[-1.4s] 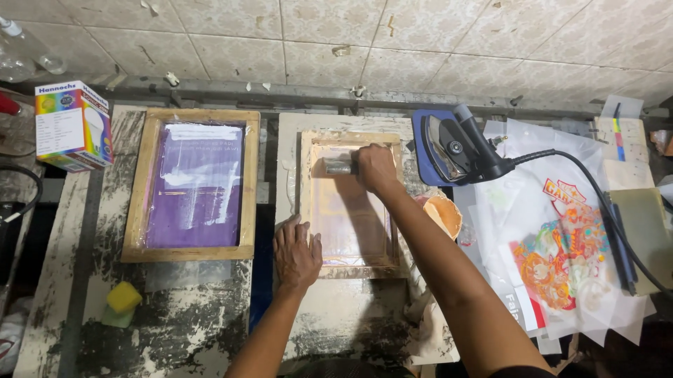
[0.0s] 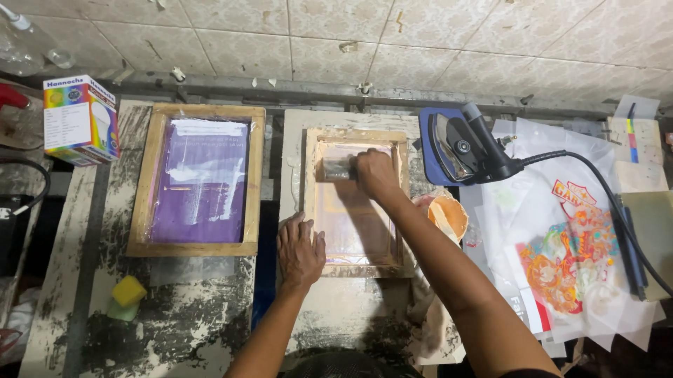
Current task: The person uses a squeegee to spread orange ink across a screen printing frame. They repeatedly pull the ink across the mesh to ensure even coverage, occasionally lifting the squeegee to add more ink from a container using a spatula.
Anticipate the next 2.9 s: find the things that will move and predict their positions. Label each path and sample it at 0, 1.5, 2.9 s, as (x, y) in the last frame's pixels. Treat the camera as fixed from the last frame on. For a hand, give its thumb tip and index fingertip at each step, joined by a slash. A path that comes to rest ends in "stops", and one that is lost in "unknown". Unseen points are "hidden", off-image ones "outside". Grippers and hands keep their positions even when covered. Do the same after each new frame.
metal-handled squeegee: (343, 169) (350, 184) (346, 210)
right hand: (361, 175)/(361, 177) (365, 195)/(371, 195) (366, 222)/(368, 221)

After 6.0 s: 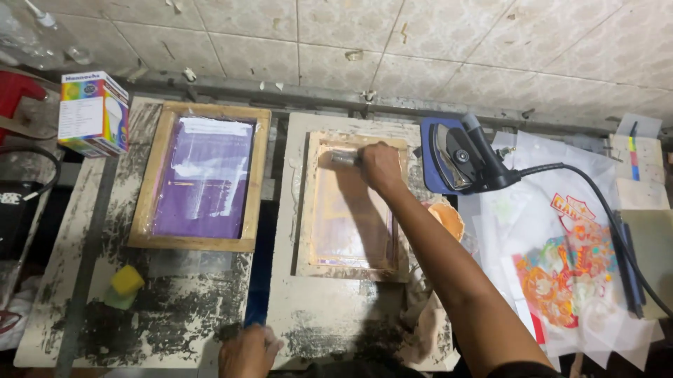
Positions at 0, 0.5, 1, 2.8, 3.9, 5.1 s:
metal-handled squeegee: (350, 159) (342, 223) (345, 208) (341, 214) (342, 188) (342, 185)
left hand: (282, 348)/(273, 357) (303, 223)/(300, 218) (306, 220)/(301, 216) unknown
right hand: (364, 162)/(367, 174) (362, 229)/(362, 227) (359, 211)/(361, 214) (359, 226)/(361, 224) (360, 197)/(361, 197) (360, 195)/(361, 197)

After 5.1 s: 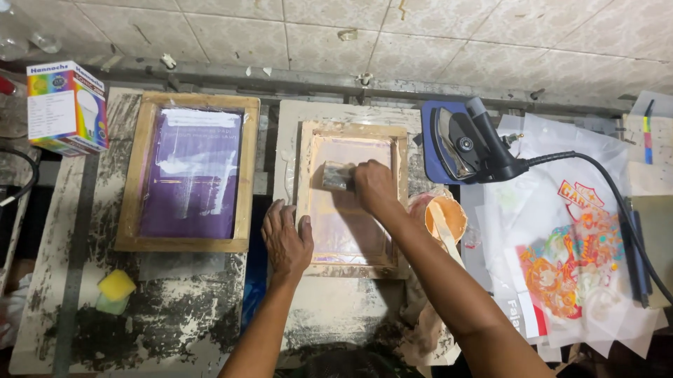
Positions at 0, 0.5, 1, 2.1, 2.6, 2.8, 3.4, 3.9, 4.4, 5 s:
metal-handled squeegee: (343, 176) (344, 171) (346, 153) (346, 181) (340, 198) (341, 218) (344, 185) (333, 193) (344, 173) (349, 168)
right hand: (362, 186)/(363, 188) (357, 189)/(360, 189) (360, 163)/(363, 167) (361, 193)/(363, 191) (361, 210)/(362, 206) (363, 228)/(365, 223) (365, 198)/(367, 198) (353, 201)/(356, 200) (356, 183)/(358, 183) (365, 178)/(367, 178)

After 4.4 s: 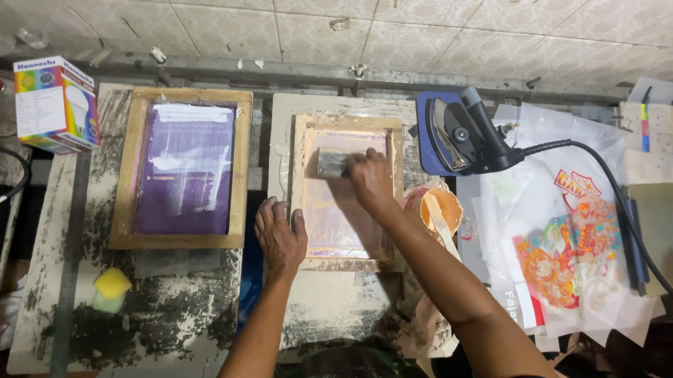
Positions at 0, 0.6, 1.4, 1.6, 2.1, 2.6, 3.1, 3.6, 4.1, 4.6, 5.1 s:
metal-handled squeegee: (339, 165) (344, 161) (338, 186) (338, 179) (327, 193) (338, 168) (342, 146) (337, 206) (359, 172) (356, 141) (331, 155)
right hand: (350, 176)/(352, 176) (360, 170)/(362, 170) (346, 194)/(347, 194) (353, 190)/(355, 190) (345, 198)/(345, 199) (351, 177)/(350, 177) (361, 156)/(362, 156) (357, 218)/(358, 211) (370, 194)/(373, 187) (368, 157)/(368, 143) (348, 167)/(345, 163)

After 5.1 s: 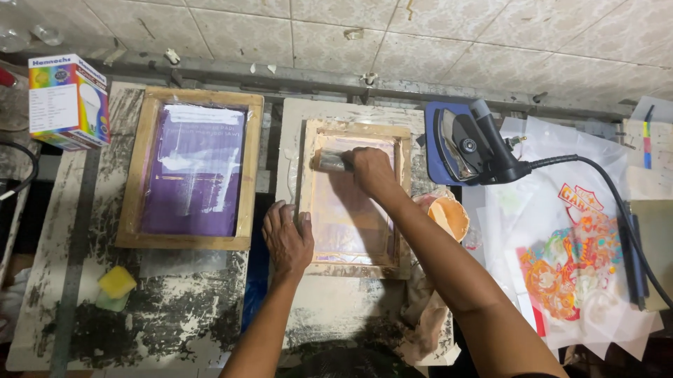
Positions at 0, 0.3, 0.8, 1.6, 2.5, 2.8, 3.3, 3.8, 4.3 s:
metal-handled squeegee: (340, 162) (336, 202) (349, 173) (343, 226) (347, 210) (351, 175) (353, 150) (369, 130) (350, 214)
left hand: (306, 215)/(295, 211) (302, 215)/(294, 209) (306, 216)/(295, 211) (307, 215)/(295, 209) (304, 214)/(294, 207) (305, 213)/(295, 206) (307, 214)/(296, 207) (327, 225)/(311, 214) (355, 217)/(346, 213)
right hand: (356, 174)/(353, 170) (351, 209)/(353, 210) (361, 187)/(363, 192) (357, 233)/(358, 225) (359, 222)/(355, 206) (362, 188)/(358, 171) (364, 163)/(358, 143) (383, 147)/(384, 129) (352, 233)/(354, 227)

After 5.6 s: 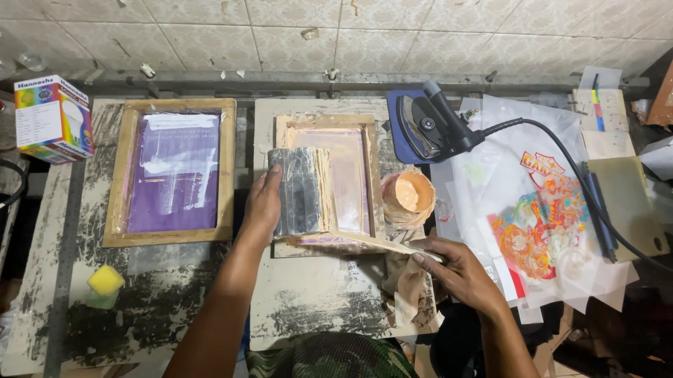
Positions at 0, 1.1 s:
cream ink spatula: (384, 245) (387, 228)
right hand: (419, 257)/(406, 250) (417, 236)/(405, 233)

